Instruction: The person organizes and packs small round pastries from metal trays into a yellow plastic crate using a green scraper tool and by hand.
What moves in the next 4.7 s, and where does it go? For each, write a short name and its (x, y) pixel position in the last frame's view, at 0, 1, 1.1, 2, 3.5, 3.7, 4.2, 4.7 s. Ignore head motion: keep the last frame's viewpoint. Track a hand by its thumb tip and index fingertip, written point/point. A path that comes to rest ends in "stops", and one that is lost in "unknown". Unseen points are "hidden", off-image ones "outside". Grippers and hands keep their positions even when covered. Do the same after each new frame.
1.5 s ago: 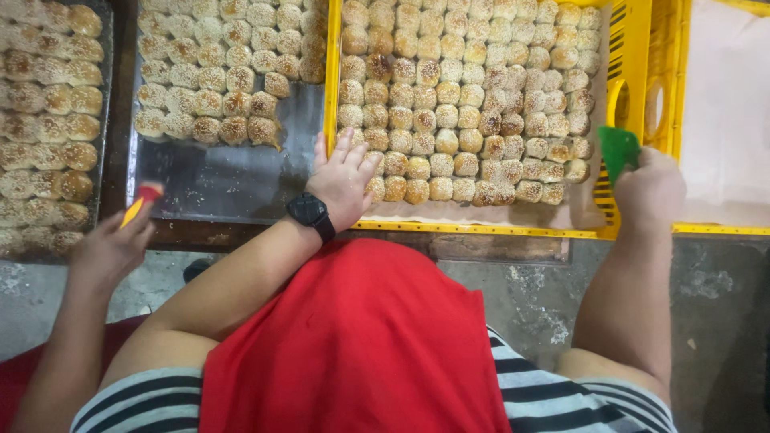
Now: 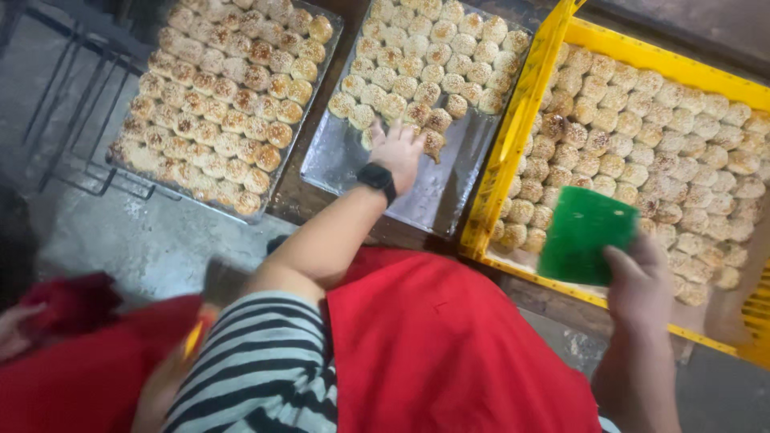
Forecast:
green plastic scraper: (586, 236) (454, 192) (446, 189) (433, 187) outside (676, 252) (613, 222) (613, 222)
overturned pale yellow pastry: hidden hidden hidden (430, 138) (399, 157) stops
left hand: (411, 156)/(420, 134) (404, 141)/(416, 137) (406, 140)/(411, 135) (380, 143)/(389, 118) (550, 238)/(558, 201) (564, 244)/(571, 202) (564, 238)/(577, 199) (561, 237)/(575, 199)
right hand: (614, 246)/(620, 221) (449, 197)/(459, 186) (440, 184)/(448, 166) (432, 180)/(441, 163) outside (764, 291)/outside (753, 319)/(763, 314) (748, 333)/(763, 324)

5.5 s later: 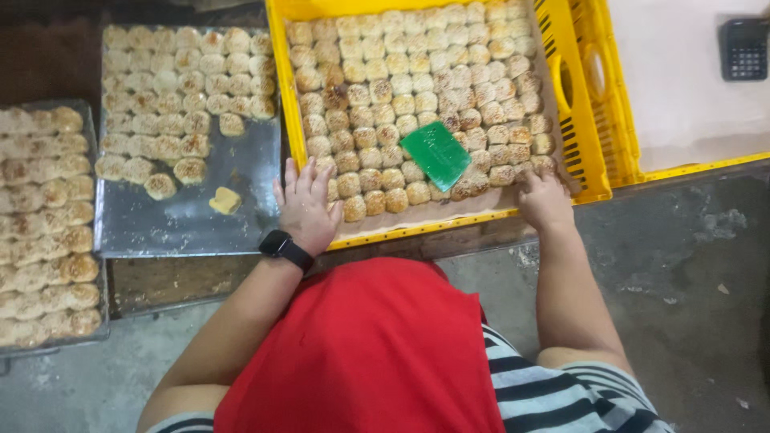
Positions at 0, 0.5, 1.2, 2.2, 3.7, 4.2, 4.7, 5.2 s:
green plastic scraper: (436, 155) (436, 155) (436, 155) (436, 155) (436, 155) (436, 155) (422, 169) (353, 228)
left hand: (341, 205)/(327, 167) (269, 240)/(237, 203) (243, 247)/(198, 214) (245, 252)/(200, 218) (166, 339)/(94, 337) (183, 321)/(115, 314) (325, 223)/(329, 174) (328, 216)/(315, 194)
right hand: (522, 188)/(529, 166) (484, 200)/(478, 179) (395, 211)/(389, 201) (333, 236)/(321, 226) (314, 118)/(307, 101) (389, 107)/(389, 98) (425, 170)/(436, 150) (373, 221)/(367, 213)

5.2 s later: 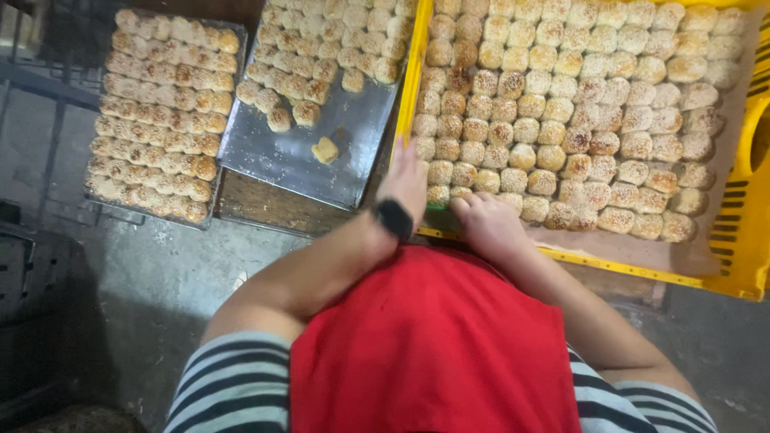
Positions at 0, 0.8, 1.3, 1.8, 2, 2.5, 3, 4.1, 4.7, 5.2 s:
green plastic scraper: (440, 212) (425, 197) (450, 208) (508, 211) (570, 222) (583, 225) (653, 223) (589, 227) (596, 216) (571, 233)
left hand: (417, 195)/(413, 169) (409, 237)/(402, 225) (410, 230)/(402, 223) (411, 231)/(404, 219) (407, 225)/(398, 216) (409, 231)/(402, 221) (412, 226)/(402, 219) (414, 226)/(406, 217) stops
right hand: (461, 216)/(457, 206) (449, 203)/(448, 200) (479, 211)/(472, 205) (532, 214)/(532, 207) (595, 228)/(592, 222) (610, 233)/(602, 223) (674, 231)/(674, 233) (609, 235)/(604, 233) (599, 225)/(605, 223) (577, 241)/(572, 233)

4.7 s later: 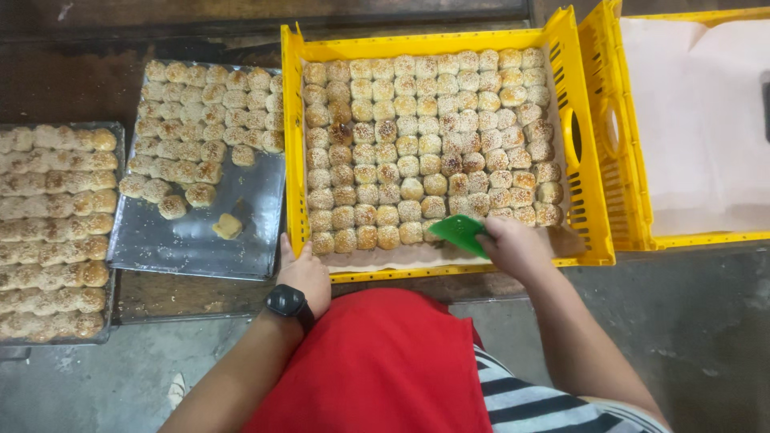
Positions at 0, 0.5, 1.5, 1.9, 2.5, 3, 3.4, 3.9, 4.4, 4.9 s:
green plastic scraper: (461, 233) (445, 255) (441, 257) (454, 238) (324, 255) (353, 228) (218, 252) (123, 184) (116, 173) (147, 211)
cluster of three sesame pastries: (155, 191) (155, 191) (155, 191) (155, 191) (155, 191) (155, 191) (155, 191) (155, 200) (162, 199) (159, 234)
left hand: (321, 279)/(317, 274) (326, 278)/(320, 273) (327, 280)/(321, 275) (327, 275)/(320, 270) (315, 281)/(307, 263) (243, 273)/(239, 236) (143, 227)/(125, 182) (125, 230)/(81, 185) (127, 229)/(94, 206) (101, 247)/(94, 204)
right hand: (479, 240)/(484, 238) (467, 258)/(462, 252) (465, 262)/(454, 252) (479, 247)/(474, 239) (349, 259)/(341, 250) (366, 229)/(368, 219) (227, 253)/(233, 234) (138, 181)/(136, 169) (128, 169)/(124, 156) (154, 217)/(164, 207)

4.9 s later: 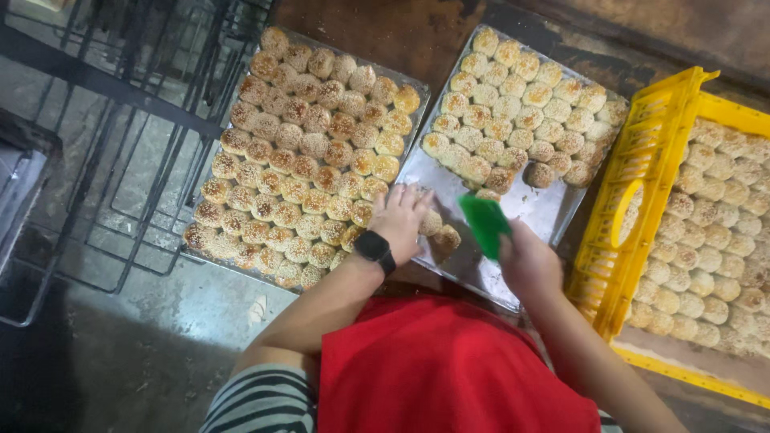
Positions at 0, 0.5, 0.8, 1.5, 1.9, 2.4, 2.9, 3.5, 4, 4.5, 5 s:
green plastic scraper: (485, 224) (492, 282) (480, 274) (500, 283) (646, 313) (655, 310) (649, 291) (667, 318) (748, 305) (702, 262) (515, 260)
cluster of three sesame pastries: (430, 224) (437, 250) (443, 260) (492, 274) (636, 303) (646, 308) (622, 327) (624, 334) stops
left hand: (410, 232)/(424, 188) (423, 247)/(434, 238) (440, 283)/(428, 230) (507, 301)/(477, 254) (615, 321)/(614, 265) (674, 342)/(697, 310) (623, 323)/(609, 315) (641, 339)/(641, 323) (586, 294)/(598, 270) (457, 253)/(451, 247) (437, 221)/(438, 202)
right hand: (500, 238)/(504, 227) (508, 287)/(516, 273) (497, 283)/(505, 268) (520, 281)/(508, 259) (684, 322)/(661, 291) (689, 312)/(677, 290) (682, 299)/(678, 280) (695, 324)/(680, 315) (754, 337)/(757, 313) (719, 290)/(708, 270) (543, 278)/(537, 272)

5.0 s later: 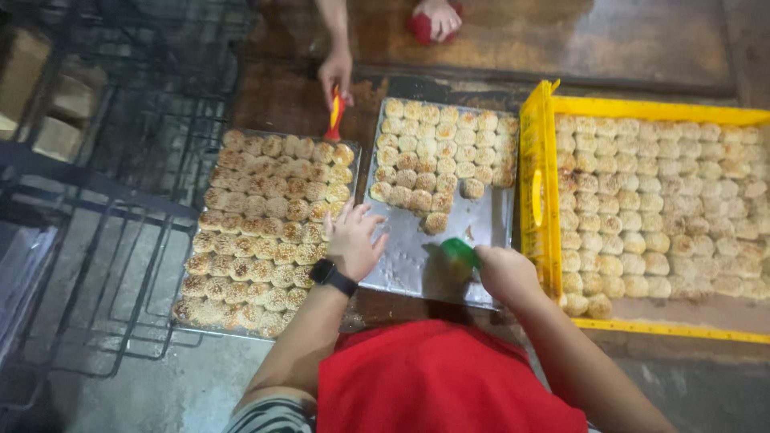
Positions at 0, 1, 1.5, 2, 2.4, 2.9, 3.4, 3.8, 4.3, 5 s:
green plastic scraper: (460, 254) (466, 206) (464, 217) (489, 203) (668, 263) (651, 281) (731, 280) (745, 286) outside (456, 244)
row of three browned sesame pastries: (440, 203) (448, 204) (463, 213) (490, 199) (663, 263) (657, 303) (665, 305) (671, 308) (649, 304) (649, 304)
left hand: (384, 237)/(381, 221) (422, 235)/(434, 190) (448, 239)/(454, 182) (421, 229)/(409, 170) (516, 266)/(501, 199) (628, 307)/(642, 294) (635, 305)/(660, 292) (642, 309)/(664, 297) (467, 306)/(476, 275) (412, 279)/(421, 237)
right hand: (485, 261)/(481, 260) (463, 219)/(469, 213) (474, 227)/(473, 218) (506, 210)/(495, 202) (699, 268)/(680, 257) (677, 282)/(659, 272) (759, 302)/(760, 289) (764, 311)/(762, 300) outside (478, 246)/(475, 238)

